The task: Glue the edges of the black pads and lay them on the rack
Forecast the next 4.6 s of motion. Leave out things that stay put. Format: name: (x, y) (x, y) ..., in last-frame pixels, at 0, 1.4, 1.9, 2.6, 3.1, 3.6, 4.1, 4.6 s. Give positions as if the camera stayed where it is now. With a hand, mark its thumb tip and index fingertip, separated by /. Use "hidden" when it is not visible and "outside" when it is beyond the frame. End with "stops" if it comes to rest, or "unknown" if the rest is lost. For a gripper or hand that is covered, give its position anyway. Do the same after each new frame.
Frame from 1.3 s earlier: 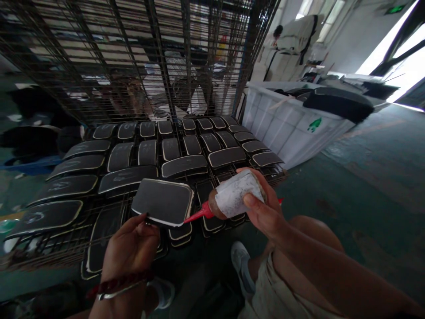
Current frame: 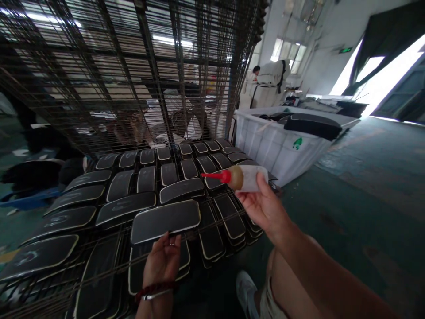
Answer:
glue bottle with red nozzle: (244, 178) (213, 228) (204, 223) (204, 261) (238, 202) (237, 205) (236, 201) (231, 211)
black pad with pale edge: hidden hidden hidden (172, 268) (165, 280) (167, 284) (168, 281) (169, 281)
right hand: (257, 169)/(251, 169) (233, 207)/(205, 217) (226, 212)/(195, 218) (208, 233)/(200, 239) (249, 186)/(239, 189) (244, 195)/(239, 187) (244, 190)/(240, 188) (237, 199)/(234, 198)

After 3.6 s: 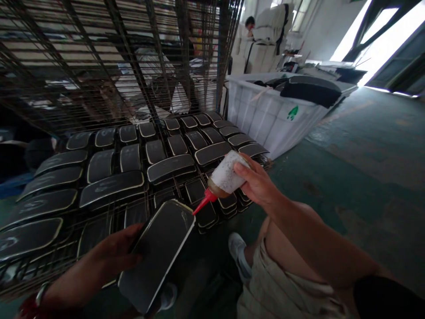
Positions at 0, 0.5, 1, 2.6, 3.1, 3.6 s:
glue bottle with red nozzle: (226, 176) (226, 173) (219, 183) (216, 203) (212, 183) (215, 192)
black pad with pale edge: (158, 254) (158, 253) (159, 252) (153, 222) (185, 229) (181, 235)
left hand: (148, 254)/(154, 231) (153, 251)/(159, 230) (157, 244)/(161, 226) (141, 218)/(147, 204) (176, 225)/(174, 211) (167, 231)/(167, 214)
right hand: (234, 164)/(229, 158) (233, 160)/(231, 160) (226, 170)/(224, 170) (223, 199)/(218, 177) (218, 173)/(219, 169) (220, 189)/(217, 169)

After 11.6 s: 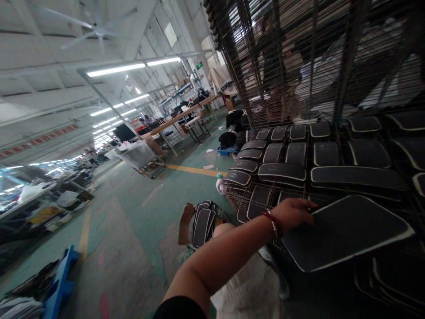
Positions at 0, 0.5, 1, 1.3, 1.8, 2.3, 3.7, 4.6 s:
black pad with pale edge: (345, 232) (335, 243) (330, 253) (328, 259) (338, 260) (333, 252) (351, 241) (339, 219)
left hand: (315, 227)/(325, 212) (320, 229)/(332, 220) unknown

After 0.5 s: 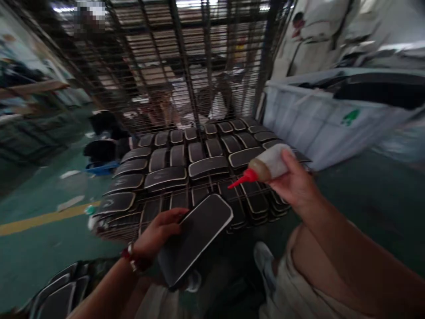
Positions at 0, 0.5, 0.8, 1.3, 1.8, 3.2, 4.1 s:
glue bottle with red nozzle: (269, 165) (263, 175) (263, 176) (261, 176) (262, 178) (257, 177) (249, 197)
black pad with pale edge: (196, 236) (197, 245) (198, 249) (200, 249) (198, 243) (207, 223) (200, 209)
right hand: (283, 147)/(277, 153) (273, 162)/(264, 161) (270, 164)/(264, 161) (268, 164)/(263, 165) (267, 165)/(263, 167) (263, 164)/(262, 167) (254, 187)/(249, 179)

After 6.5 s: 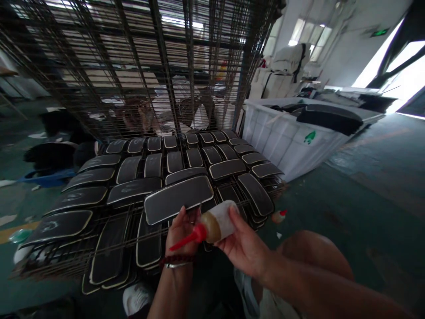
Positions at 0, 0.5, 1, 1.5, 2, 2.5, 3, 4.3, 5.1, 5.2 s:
glue bottle with red nozzle: (216, 223) (211, 225) (212, 238) (228, 223) (252, 191) (248, 192) (247, 194) (236, 222) (233, 221) (222, 227)
black pad with pale edge: (179, 198) (179, 219) (179, 243) (175, 246) (177, 252) (179, 259) (180, 257) (176, 243) (170, 231) (175, 228)
right hand: (232, 204)/(219, 209) (224, 206)/(211, 212) (222, 216)/(209, 223) (234, 202)/(225, 205) (262, 182)/(254, 177) (257, 181)/(252, 178) (254, 184)/(251, 183) (244, 221)/(238, 195) (239, 220)/(236, 198) (233, 206)/(226, 208)

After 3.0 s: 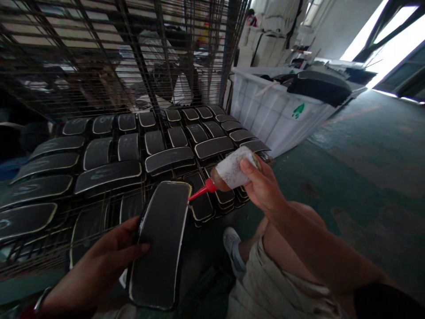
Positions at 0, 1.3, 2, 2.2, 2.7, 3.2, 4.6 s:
glue bottle with red nozzle: (232, 171) (220, 202) (218, 201) (207, 207) (211, 186) (213, 194) (285, 141)
black pad with pale edge: (160, 243) (158, 228) (152, 215) (158, 212) (189, 222) (183, 223) hidden
left hand: (158, 244)/(164, 224) (155, 223)/(157, 203) (135, 217)/(145, 203) (146, 216)/(151, 201) (179, 223)/(178, 206) (172, 228)/(172, 209) unknown
right hand: (240, 159)/(238, 158) (228, 201)/(223, 172) (223, 199)/(221, 176) (217, 185)/(211, 187) (212, 185)/(217, 170) (215, 190)/(214, 175) (300, 132)/(283, 136)

